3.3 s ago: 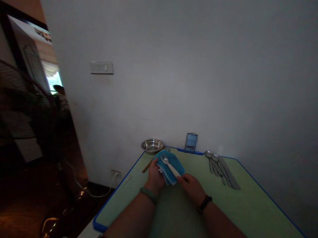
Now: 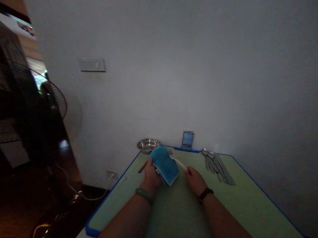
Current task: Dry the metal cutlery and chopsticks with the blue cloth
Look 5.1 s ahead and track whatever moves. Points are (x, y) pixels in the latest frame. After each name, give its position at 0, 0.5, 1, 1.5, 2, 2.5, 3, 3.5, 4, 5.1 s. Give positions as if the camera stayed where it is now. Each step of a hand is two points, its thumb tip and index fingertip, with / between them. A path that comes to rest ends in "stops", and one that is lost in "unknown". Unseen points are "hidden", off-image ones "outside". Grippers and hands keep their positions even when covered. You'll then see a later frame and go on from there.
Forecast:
white-handled fork: (178, 162) (189, 159) (203, 157) (213, 158) (215, 163) (215, 165) (215, 164) (215, 165) (213, 165) (212, 165)
right hand: (185, 170)/(183, 171) (193, 165)/(191, 167) (206, 162)/(204, 165) (215, 164)/(216, 167) (218, 166)/(219, 169) (218, 168)/(220, 172) (217, 169)/(219, 171) (218, 169)/(219, 171) (216, 168)/(219, 169) (186, 173)/(183, 173)

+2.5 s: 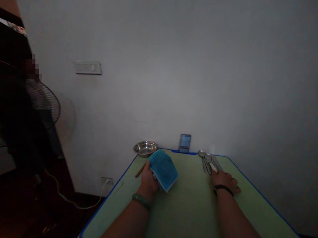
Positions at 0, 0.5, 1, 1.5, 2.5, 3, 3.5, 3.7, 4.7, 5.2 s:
blue cloth: (163, 170) (164, 171) (164, 171) (165, 172) (165, 171) (150, 164) (157, 173) (157, 173) (157, 174) (157, 175)
left hand: (152, 159)/(163, 157) (153, 159)/(163, 158) (154, 160)/(164, 158) (155, 160)/(164, 159) (155, 158)/(164, 159) (137, 154)/(148, 151) (145, 160)/(157, 159) stops
right hand: (215, 170)/(217, 173) (215, 171)/(217, 173) (216, 171)/(217, 173) (214, 170)/(217, 171) (184, 176)/(181, 176) (178, 173)/(177, 175) (167, 175)/(166, 175) (168, 175)/(167, 175) (174, 174)/(177, 174) (177, 172)/(179, 173)

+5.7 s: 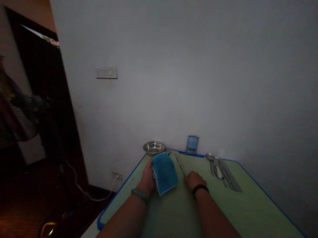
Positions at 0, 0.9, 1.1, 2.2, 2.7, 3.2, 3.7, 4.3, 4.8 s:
metal table knife: (181, 167) (178, 162) (181, 161) (164, 164) stops
left hand: (155, 159)/(164, 160) (155, 158)/(165, 160) (154, 158)/(164, 159) (150, 156)/(161, 156) stops
right hand: (186, 177)/(188, 179) (186, 168)/(185, 172) (190, 166)/(188, 172) (176, 171)/(176, 176) (175, 176)/(177, 176) stops

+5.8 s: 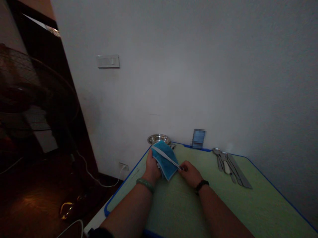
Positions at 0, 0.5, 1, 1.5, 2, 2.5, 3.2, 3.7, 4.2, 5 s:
left hand: (153, 148)/(166, 148) (159, 154)/(163, 153) stops
right hand: (180, 170)/(181, 169) (180, 168)/(180, 168) (182, 164)/(179, 163) (181, 164)/(178, 164) (182, 164)/(179, 166) (181, 164)/(179, 167) stops

